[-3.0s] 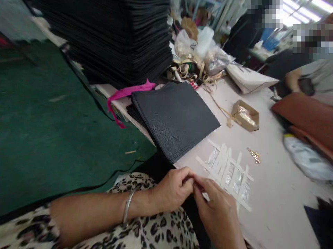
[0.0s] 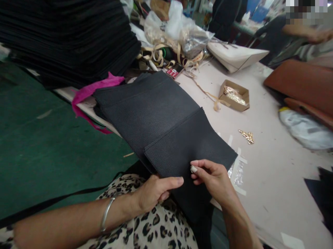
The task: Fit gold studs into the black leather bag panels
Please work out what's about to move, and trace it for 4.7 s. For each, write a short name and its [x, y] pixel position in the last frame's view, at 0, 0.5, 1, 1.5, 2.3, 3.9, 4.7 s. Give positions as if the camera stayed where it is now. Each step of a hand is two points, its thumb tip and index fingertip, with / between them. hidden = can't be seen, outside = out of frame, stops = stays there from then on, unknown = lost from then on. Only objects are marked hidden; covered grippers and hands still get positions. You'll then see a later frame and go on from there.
black leather panel: [190, 160] [188, 158] [187, 165] [207, 167] [212, 170] [228, 175] [218, 168]
gold stud post: [191, 168] [190, 168] [194, 174] [209, 180] [214, 183] hidden hidden
handful of gold studs: hidden hidden hidden hidden [180, 208] [179, 168] [178, 174]
left hand: [180, 177]/[170, 190] [177, 172]/[175, 187] [179, 190]/[185, 184] [199, 183]/[198, 188] [197, 171]/[183, 192] [195, 189]/[216, 173] [197, 197]/[215, 178]
right hand: [191, 167]/[190, 166] [189, 167]/[191, 167] [193, 172]/[200, 170] [212, 180]/[212, 184] [214, 185]/[214, 186] unknown

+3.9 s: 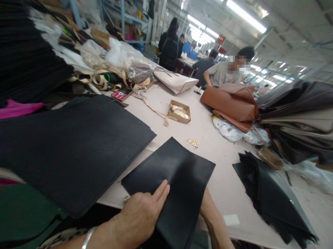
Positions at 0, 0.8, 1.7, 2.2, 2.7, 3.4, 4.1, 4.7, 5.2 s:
black leather panel: [172, 187] [169, 184] [167, 178] [164, 175] [164, 173] [169, 181] [228, 217] [219, 193] [219, 193]
black leather panel: [78, 149] [78, 149] [78, 149] [78, 149] [78, 149] [78, 149] [78, 149] [78, 149] [76, 157]
gold stud cap: hidden [190, 143] [166, 182] [157, 187] [159, 183] [166, 189] [233, 235] hidden hidden
gold stud post: hidden hidden hidden hidden hidden hidden hidden [102, 234] [91, 147]
handful of gold studs: [126, 199] [129, 206] [126, 204] [126, 205] [126, 207] [127, 201] [141, 218] [103, 235] outside
left hand: [144, 216]/[168, 188] [154, 224]/[170, 193] [156, 209]/[167, 195] [156, 210]/[167, 194] [155, 213]/[166, 199] [158, 220]/[168, 205] [142, 228]/[155, 187] outside/[128, 186] outside/[20, 203]

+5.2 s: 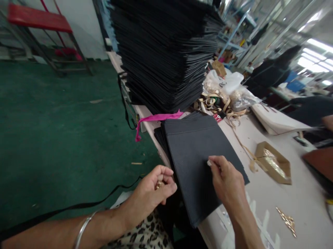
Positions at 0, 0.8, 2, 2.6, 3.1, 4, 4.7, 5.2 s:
black leather panel: [203, 166] [193, 174] [246, 236] [237, 228] [241, 228] [238, 223] [236, 224] [238, 222]
gold stud post: [209, 161] [188, 171] hidden hidden hidden hidden hidden hidden
gold stud cap: hidden hidden hidden [292, 225] [272, 244] [243, 242] stops
handful of gold studs: [160, 185] hidden [205, 217] [199, 216] [200, 219] [200, 224] [199, 218] [204, 216]
left hand: [177, 183]/[174, 178] [181, 176]/[187, 171] outside/[246, 246] outside/[239, 244] outside outside outside outside
right hand: [212, 163]/[209, 162] [188, 171]/[187, 173] unknown

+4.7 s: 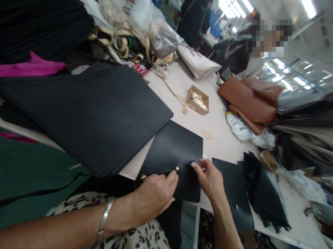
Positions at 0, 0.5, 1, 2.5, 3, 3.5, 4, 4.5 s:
black leather panel: [174, 161] [173, 158] [183, 165] [227, 181] stops
gold stud cap: [177, 169] [177, 166] [184, 173] [229, 186] stops
handful of gold studs: [143, 177] [143, 174] hidden [149, 191] hidden hidden hidden hidden
left hand: [171, 198]/[178, 179] [170, 192]/[178, 178] [183, 207]/[184, 199] [150, 198]/[162, 160] [133, 203]/[142, 160] [145, 199]/[151, 200] [142, 192]/[151, 187] [143, 194]/[153, 186]
right hand: [193, 165]/[196, 163] [197, 170]/[206, 161] [207, 177]/[213, 163] [198, 192]/[196, 179] [137, 200]/[133, 188] [153, 200]/[147, 193] [150, 192]/[152, 181] [150, 192]/[155, 184]

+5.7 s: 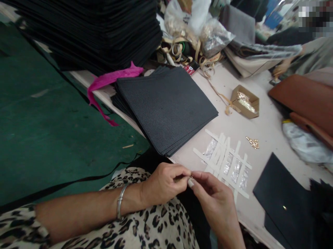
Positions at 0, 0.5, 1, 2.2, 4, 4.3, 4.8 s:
black leather panel: [168, 111] [168, 111] [168, 111] [159, 133] [221, 167] [217, 163] [218, 160]
gold stud post: [191, 177] [182, 176] [170, 175] [160, 130] hidden hidden hidden
handful of gold studs: hidden hidden [153, 184] [119, 145] hidden hidden hidden
left hand: [186, 179]/[190, 184] [174, 177]/[179, 178] [163, 177]/[165, 177] [137, 138]/[143, 127] [196, 182]/[218, 171] [194, 186]/[215, 173] [199, 182]/[216, 174]

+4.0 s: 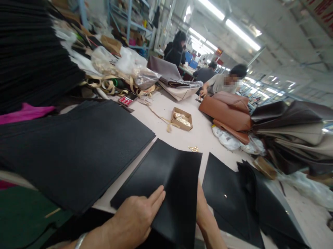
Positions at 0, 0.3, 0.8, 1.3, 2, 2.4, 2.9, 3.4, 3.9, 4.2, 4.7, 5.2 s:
black leather panel: [161, 190] [161, 186] [161, 183] [160, 184] [160, 191] [156, 186] [155, 183] [156, 179] [160, 184] [183, 191] [222, 205] [222, 205]
gold stud cap: hidden hidden hidden hidden [191, 157] [164, 194] [163, 195] [162, 194] [161, 193] [181, 196] hidden hidden
left hand: [138, 224]/[165, 194] [139, 229]/[164, 198] [145, 220]/[165, 198] [147, 232]/[164, 200] [155, 228]/[163, 200] [153, 220]/[162, 202] [154, 217]/[161, 204] [151, 220]/[162, 207] [145, 218]/[161, 206] [156, 223]/[166, 208] [145, 222]/[154, 181] [90, 229]/[109, 179]
right hand: [183, 184]/[180, 176] [205, 162]/[201, 159] [191, 148]/[188, 144] [189, 146]/[187, 145] [190, 157]/[191, 156] [164, 196]/[165, 196] [163, 196]/[164, 198] [164, 194]/[164, 194] [187, 194]/[192, 185] [208, 192]/[207, 182] [202, 211]/[201, 200] [112, 223]/[88, 232]

